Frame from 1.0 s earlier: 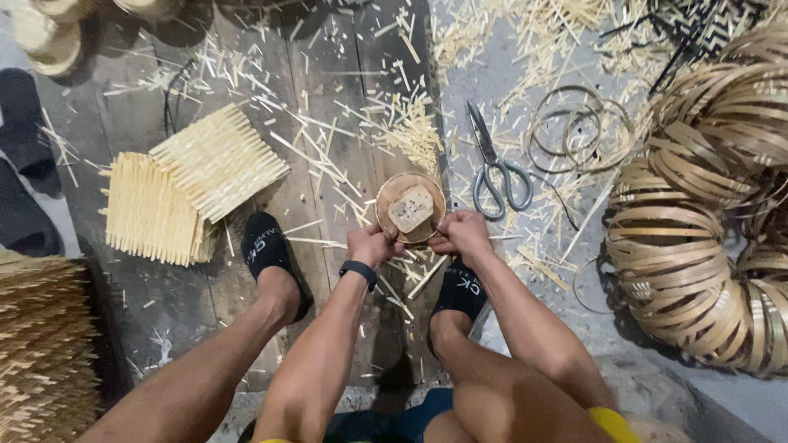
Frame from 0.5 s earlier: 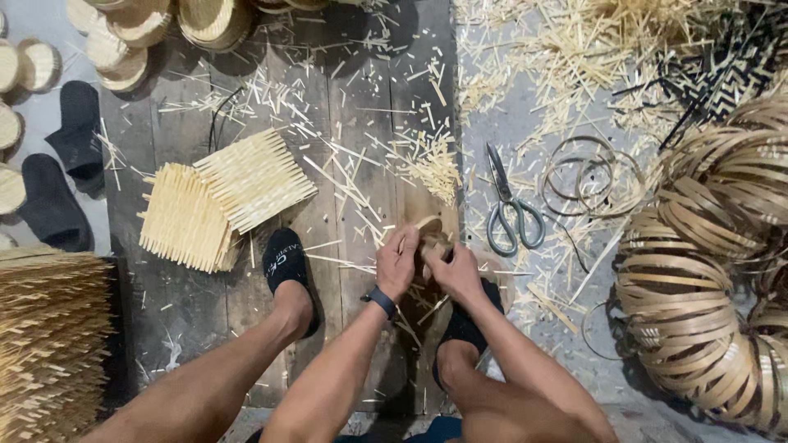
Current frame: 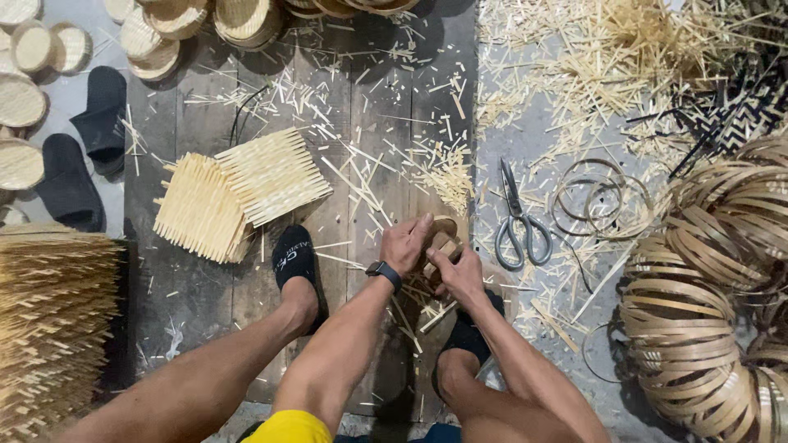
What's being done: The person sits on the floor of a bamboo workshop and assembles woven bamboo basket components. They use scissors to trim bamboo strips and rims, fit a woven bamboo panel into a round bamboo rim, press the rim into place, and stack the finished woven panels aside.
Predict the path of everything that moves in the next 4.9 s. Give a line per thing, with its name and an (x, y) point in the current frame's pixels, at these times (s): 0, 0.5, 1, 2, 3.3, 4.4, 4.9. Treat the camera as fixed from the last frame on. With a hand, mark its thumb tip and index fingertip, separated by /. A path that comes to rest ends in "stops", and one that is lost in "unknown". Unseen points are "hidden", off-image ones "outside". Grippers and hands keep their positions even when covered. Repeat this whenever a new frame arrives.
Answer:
round woven bamboo tray: (426, 244) (395, 214) (297, 60) stops
round wooden press with block handle: (442, 252) (470, 264) (454, 268) (463, 266) (499, 306) stops
square woven bamboo panel: (273, 176) (273, 176) (273, 176) (307, 144) (399, 252) (407, 246) (407, 246)
thin bamboo rim ring: (619, 207) (619, 207) (619, 207) (619, 207) (623, 220) (468, 346) (401, 251)
left hand: (427, 218)/(426, 224) (373, 192)/(375, 201) (405, 224)/(410, 230) (301, 183)/(301, 185) (356, 236)/(334, 222) (412, 200)/(417, 261) (362, 190)/(392, 200)
right hand: (432, 252)/(437, 249) (480, 259)/(471, 257) (465, 262)/(455, 255) (468, 249)/(456, 252) (579, 244)/(594, 235) (433, 271)/(432, 259) (472, 203)/(453, 208)

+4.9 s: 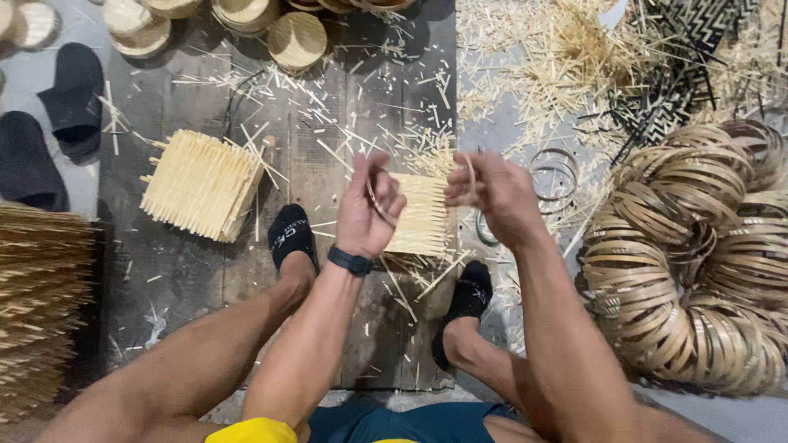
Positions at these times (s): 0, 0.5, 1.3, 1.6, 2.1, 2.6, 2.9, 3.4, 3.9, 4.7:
thin bamboo rim ring: (421, 197) (415, 238) (411, 197) (405, 208) (402, 221) (402, 224) (405, 223) (408, 224) stops
left hand: (369, 160)/(395, 171) (388, 170)/(376, 187) (376, 157)/(374, 178) (372, 185)/(371, 188) (370, 223)/(365, 215) (371, 221)/(363, 215) (378, 213)/(371, 209) (390, 205)/(387, 197) (410, 200)/(408, 200) (405, 198)/(390, 189)
right hand: (468, 167)/(450, 175) (446, 183)/(455, 209) (465, 190)/(447, 201) (444, 210)/(444, 207) (431, 223)/(436, 217) (432, 223)/(438, 218) (435, 225)/(440, 220) (429, 237)/(429, 242) (398, 264)/(396, 281) (422, 194)/(424, 199)

